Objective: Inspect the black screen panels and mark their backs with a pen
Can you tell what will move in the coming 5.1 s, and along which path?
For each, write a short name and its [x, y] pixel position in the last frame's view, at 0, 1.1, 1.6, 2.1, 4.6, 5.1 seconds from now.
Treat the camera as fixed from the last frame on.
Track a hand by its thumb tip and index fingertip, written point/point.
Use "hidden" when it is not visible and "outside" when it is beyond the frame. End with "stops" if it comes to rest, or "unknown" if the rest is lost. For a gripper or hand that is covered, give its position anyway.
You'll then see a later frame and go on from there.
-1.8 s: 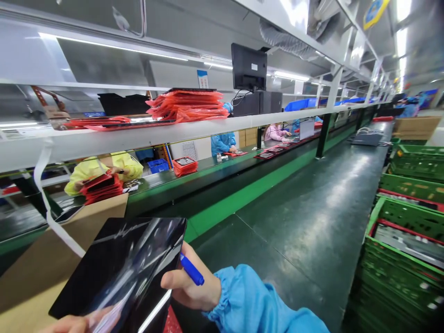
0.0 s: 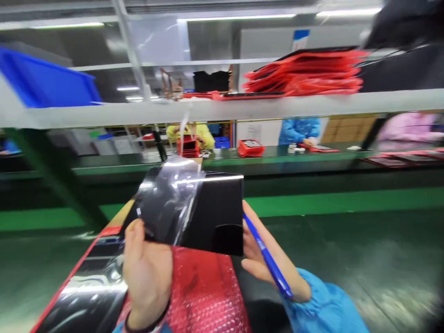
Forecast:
blue pen: [267, 256] [277, 274] [303, 270] [284, 272] [280, 227] hidden
black screen panel: [189, 211] [196, 236] [190, 243] [200, 266] [233, 259] [230, 270]
left hand: [137, 225]/[142, 214] [132, 222]/[134, 221] [124, 226]/[124, 233] [133, 231]/[153, 238] [213, 283]/[198, 239] [184, 236]/[184, 214]
right hand: [240, 259]/[239, 201] [233, 252]/[231, 232] [248, 249]/[241, 253] [236, 250]/[226, 244] [255, 222]/[267, 216] unknown

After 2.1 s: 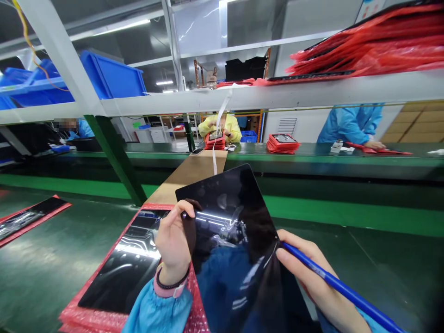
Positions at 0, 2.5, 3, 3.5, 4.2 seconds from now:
blue pen: [340, 287] [332, 234] hidden hidden [291, 234]
black screen panel: [236, 254] [270, 257] [269, 266] [266, 272] [258, 291]
left hand: [176, 209]/[192, 218] [251, 275]/[235, 228] [220, 223]/[219, 202] [222, 215]/[220, 199] [223, 236]/[210, 214]
right hand: [275, 248]/[262, 239] [298, 223]/[312, 219] unknown

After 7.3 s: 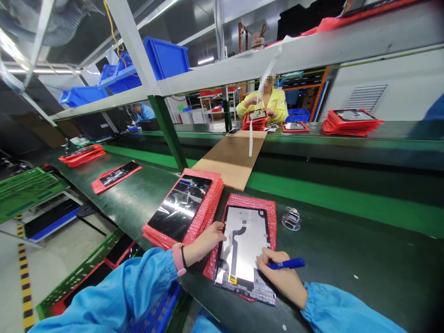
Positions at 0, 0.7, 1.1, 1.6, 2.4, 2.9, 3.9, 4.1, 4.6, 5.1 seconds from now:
blue pen: [286, 265] [288, 252] [360, 243] [389, 249] [397, 252] outside [399, 265] [418, 273] [438, 275] [381, 275]
black screen panel: [245, 252] [246, 249] [251, 223] [272, 206] [306, 210] [363, 199] [273, 182] [272, 192] [274, 204] [286, 224]
left hand: [226, 241]/[229, 229] [243, 237]/[241, 224] [234, 203]/[233, 193] [243, 185]/[242, 175] [294, 263]/[322, 258] [256, 181]/[256, 186] [213, 169]/[213, 168] [211, 170]/[211, 172] [217, 171]/[217, 176] [232, 184]/[240, 191]
right hand: [257, 258]/[269, 269] [260, 244]/[266, 257] [321, 209]/[308, 206] [311, 212]/[302, 217] [355, 223]/[313, 215] [443, 252]/[351, 198] [316, 226]/[315, 196] [330, 221]/[332, 211] [335, 224]/[319, 223] [305, 233]/[301, 205]

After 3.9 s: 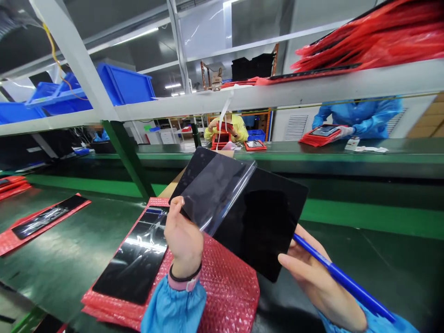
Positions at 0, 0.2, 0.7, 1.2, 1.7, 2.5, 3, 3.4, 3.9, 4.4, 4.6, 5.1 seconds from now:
blue pen: [341, 277] [354, 280] [365, 277] [333, 287] [296, 276] [381, 317] [411, 327] outside [392, 285] [362, 252] [353, 241] [350, 235]
black screen panel: [239, 211] [239, 221] [242, 235] [253, 258] [249, 248] [267, 244] [272, 253] [267, 256] [295, 274] [289, 260] [292, 258] [290, 274]
left hand: [179, 202]/[180, 201] [178, 203]/[178, 204] [184, 204]/[184, 209] [200, 218]/[209, 225] [209, 223]/[219, 230] [231, 260]/[246, 274] [245, 280]/[258, 284] [238, 278]/[250, 282] [245, 258]/[238, 236] [283, 300]/[225, 225] [288, 304]/[243, 231] [227, 215]/[234, 201]
right hand: [280, 251]/[275, 218] [290, 242]/[290, 230] [294, 244]/[283, 243] [273, 257]/[266, 228] [268, 268]/[283, 235] [305, 274]/[298, 290] unknown

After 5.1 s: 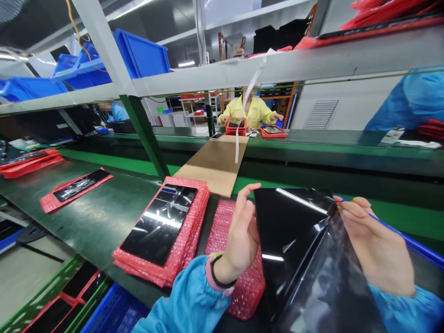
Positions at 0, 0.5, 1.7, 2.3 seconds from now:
blue pen: [395, 234] [418, 242] [295, 222] [320, 277]
black screen panel: [312, 264] [307, 267] [237, 263] [235, 259]
left hand: [250, 198]/[258, 185] [255, 196]/[256, 184] [230, 217]/[227, 207] [218, 246]/[209, 230]
right hand: [344, 209]/[358, 202] [346, 213]/[364, 208] [281, 212]/[278, 211] [288, 256]/[286, 241]

